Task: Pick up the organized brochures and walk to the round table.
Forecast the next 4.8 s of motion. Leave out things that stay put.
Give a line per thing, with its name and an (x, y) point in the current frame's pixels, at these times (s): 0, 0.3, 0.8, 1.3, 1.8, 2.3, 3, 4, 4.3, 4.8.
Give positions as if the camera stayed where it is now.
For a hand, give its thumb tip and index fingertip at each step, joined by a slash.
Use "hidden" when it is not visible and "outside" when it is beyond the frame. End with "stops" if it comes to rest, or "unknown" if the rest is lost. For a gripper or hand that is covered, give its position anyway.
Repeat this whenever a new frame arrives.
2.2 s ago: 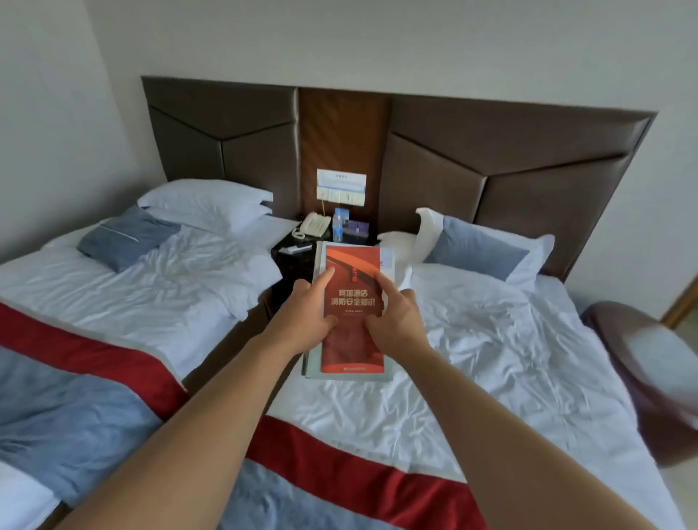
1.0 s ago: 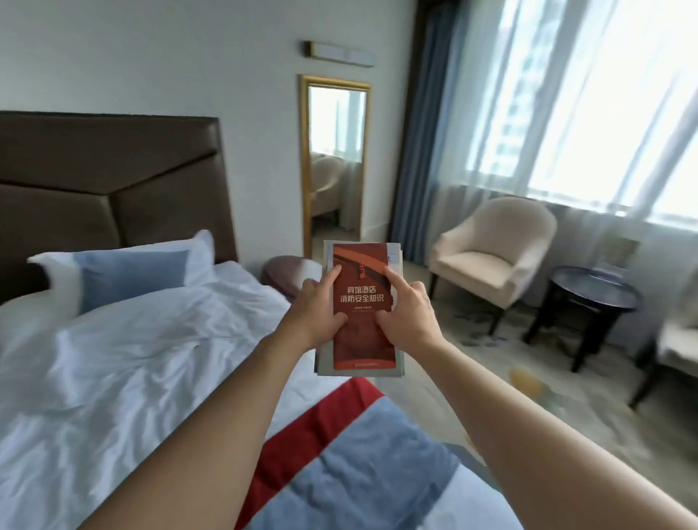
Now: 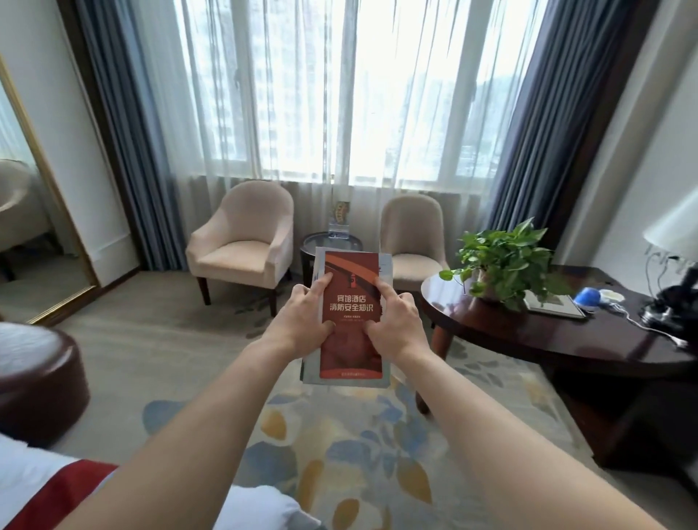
brochure stack with red cover: (351, 317) (356, 293) (338, 248) (340, 226) (328, 209) (322, 194) (328, 182) (330, 213) (331, 225) (330, 241)
left hand: (333, 319)/(328, 269) (339, 296)/(335, 254) (327, 249)/(324, 219) (331, 227)/(328, 204) (320, 208)/(317, 189) (317, 195)/(315, 179) (322, 182)/(321, 169) (327, 213)/(327, 208) (327, 225)/(328, 220) (326, 242)/(327, 238)
right hand: (372, 315)/(377, 273) (371, 290)/(377, 256) (350, 245)/(355, 221) (350, 225)/(353, 206) (335, 206)/(338, 191) (329, 193)/(333, 181) (333, 180)/(335, 170) (334, 213)/(337, 208) (335, 225)/(337, 221) (334, 242)/(336, 238)

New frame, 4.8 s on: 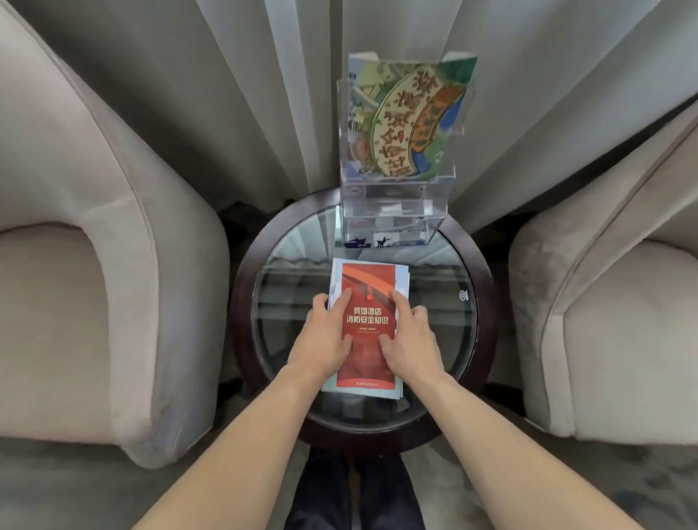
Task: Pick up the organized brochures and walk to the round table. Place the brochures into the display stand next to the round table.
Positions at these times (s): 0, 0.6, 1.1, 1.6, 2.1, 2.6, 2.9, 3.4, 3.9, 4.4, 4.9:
brochure stack with red cover: (368, 327) (368, 322) (366, 323) (361, 324) (366, 317) (373, 263) (368, 278) (368, 277) (376, 231) (403, 152) (405, 129)
left hand: (348, 334)/(346, 288) (352, 326)/(342, 287) (355, 320)/(340, 286) (342, 310)/(332, 296) (341, 299)/(343, 288) (341, 255)/(338, 246) (341, 278)/(336, 264) (337, 273)/(332, 266) (341, 217)/(334, 222) (369, 120)/(359, 125) (377, 104)/(372, 103)
right hand: (385, 333)/(390, 292) (382, 330)/(402, 301) (381, 317)/(401, 307) (379, 313)/(395, 301) (387, 309)/(401, 294) (400, 258)/(415, 251) (393, 283)/(400, 275) (397, 273)/(402, 274) (410, 226)/(413, 223) (462, 127)/(461, 124) (467, 104)/(459, 100)

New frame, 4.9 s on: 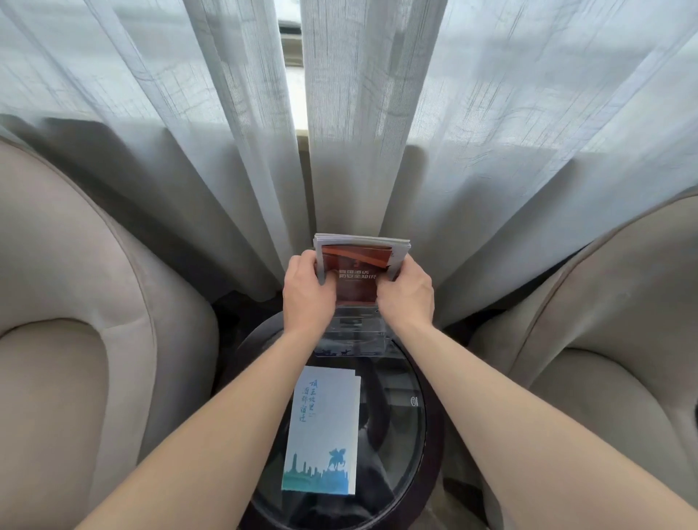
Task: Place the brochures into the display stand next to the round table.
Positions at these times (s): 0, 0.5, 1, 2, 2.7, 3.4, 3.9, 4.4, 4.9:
brochure stack with red cover: (358, 273) (354, 294) (347, 288) (349, 288) (351, 274) stops
pale blue skyline brochures: (323, 429) (323, 429) (323, 429) (323, 429) (323, 426) (322, 419) (331, 377) (350, 296) (349, 293)
left hand: (329, 271)/(325, 270) (327, 294)/(323, 287) (323, 297)/(319, 288) (319, 294)/(316, 290) (307, 393)/(294, 383) (303, 386)/(298, 382) (311, 342)/(302, 340) (322, 262)/(314, 258) (322, 275)/(316, 272)
right hand: (389, 275)/(385, 270) (377, 292)/(382, 284) (370, 306)/(384, 288) (368, 300)/(375, 294) (350, 409)/(366, 393) (350, 402)/(360, 398) (362, 355)/(374, 348) (388, 277)/(401, 269) (383, 285)/(392, 280)

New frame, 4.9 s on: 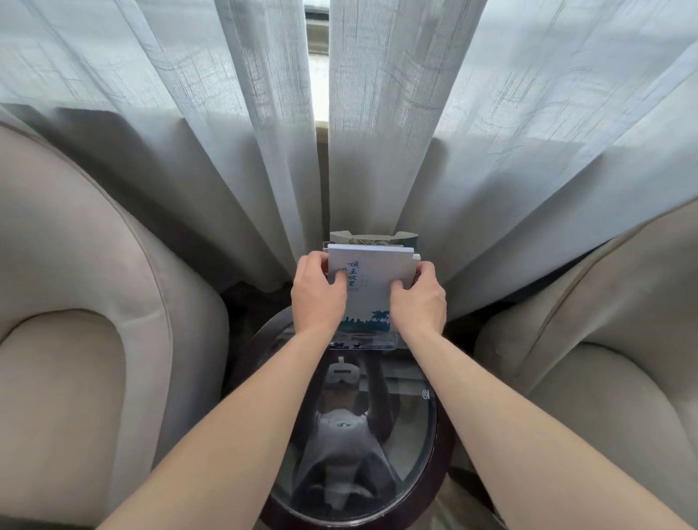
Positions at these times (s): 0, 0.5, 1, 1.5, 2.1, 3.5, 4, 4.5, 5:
brochure stack with red cover: (363, 268) (363, 268) (363, 268) (363, 268) (368, 269) (379, 271) (383, 271) (384, 269) (388, 267)
pale blue skyline brochures: (369, 291) (371, 303) (370, 310) (386, 303) stops
left hand: (339, 271)/(334, 268) (345, 289)/(336, 285) (339, 298)/(333, 291) (333, 269)/(321, 255) (343, 251)/(341, 245) (355, 264)/(346, 260) (362, 265)/(350, 260) (360, 263)/(352, 268) (366, 260)/(367, 268)
right hand: (399, 281)/(408, 276) (397, 296)/(406, 290) (397, 292)/(405, 281) (394, 267)/(402, 256) (396, 262)/(401, 263) (410, 263)/(412, 262) (415, 268)/(419, 264) (422, 271)/(421, 268) (428, 274)/(423, 266)

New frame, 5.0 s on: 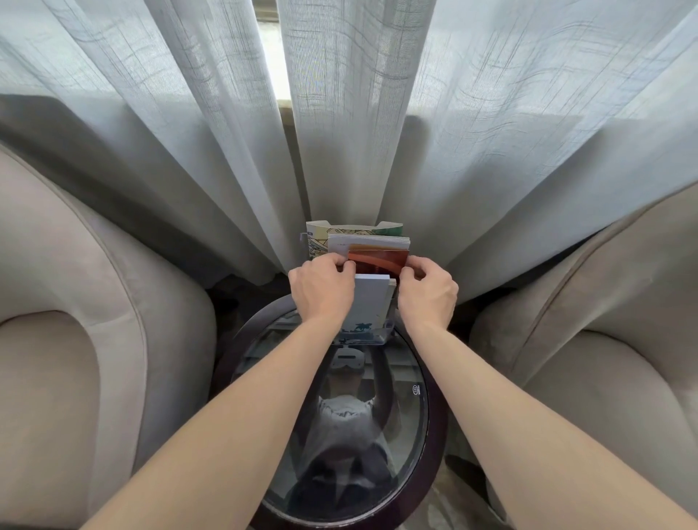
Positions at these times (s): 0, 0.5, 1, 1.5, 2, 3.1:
pale blue skyline brochures: (368, 306) (368, 306) (368, 306) (368, 306) (368, 306) (358, 323)
left hand: (346, 254)/(348, 261) (341, 257)/(327, 256) (334, 260)/(329, 256) (338, 264)/(333, 249) (343, 265)/(332, 239) (332, 308)/(325, 280)
right hand: (413, 267)/(408, 258) (410, 259)/(407, 253) (409, 269)/(405, 251) (403, 282)/(416, 244) (405, 283)/(418, 241) (404, 316)/(410, 285)

